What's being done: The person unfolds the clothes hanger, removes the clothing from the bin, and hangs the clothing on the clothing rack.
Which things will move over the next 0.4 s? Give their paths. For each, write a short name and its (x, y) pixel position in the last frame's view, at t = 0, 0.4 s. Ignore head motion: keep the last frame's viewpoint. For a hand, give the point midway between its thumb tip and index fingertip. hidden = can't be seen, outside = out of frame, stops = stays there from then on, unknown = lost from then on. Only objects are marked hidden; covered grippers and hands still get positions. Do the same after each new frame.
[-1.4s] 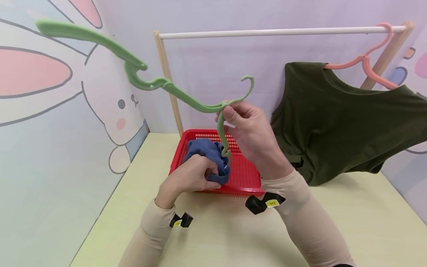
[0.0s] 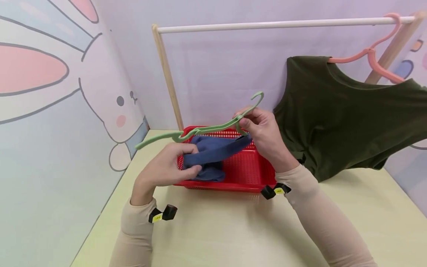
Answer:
left hand: (197, 170) (187, 158)

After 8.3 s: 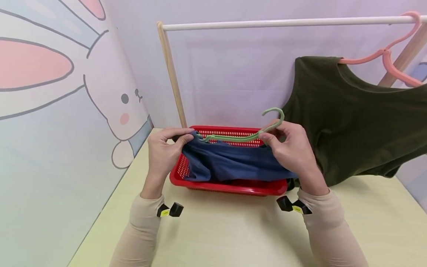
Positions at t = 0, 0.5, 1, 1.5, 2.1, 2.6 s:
green folding clothes hanger: (262, 132) (258, 133) (253, 135) (240, 141) (239, 142) (223, 128)
left hand: (192, 133) (204, 138) (208, 140) (219, 145) (222, 150) (208, 142)
right hand: (261, 135) (257, 135) (252, 138) (239, 145) (239, 145) (261, 144)

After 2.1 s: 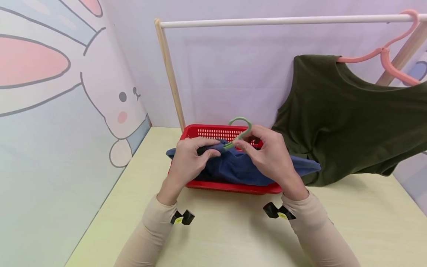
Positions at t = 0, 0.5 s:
green folding clothes hanger: (238, 140) (221, 127)
left hand: (220, 148) (207, 140)
right hand: (237, 144) (260, 142)

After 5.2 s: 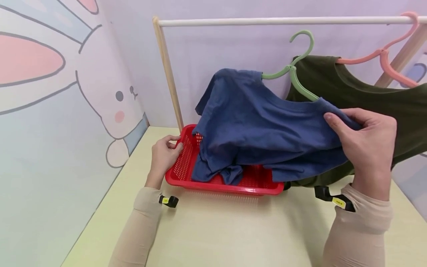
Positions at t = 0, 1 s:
green folding clothes hanger: (292, 67) (299, 62)

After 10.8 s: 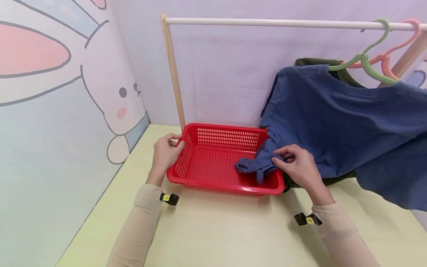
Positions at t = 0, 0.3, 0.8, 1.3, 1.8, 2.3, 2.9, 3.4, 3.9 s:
blue T-shirt: (339, 125) (340, 125) (340, 124) (344, 120) (347, 117) (338, 121) stops
right hand: (276, 158) (277, 158) (286, 147) (318, 132) (342, 125) (348, 123) (347, 121) (349, 120) (344, 119)

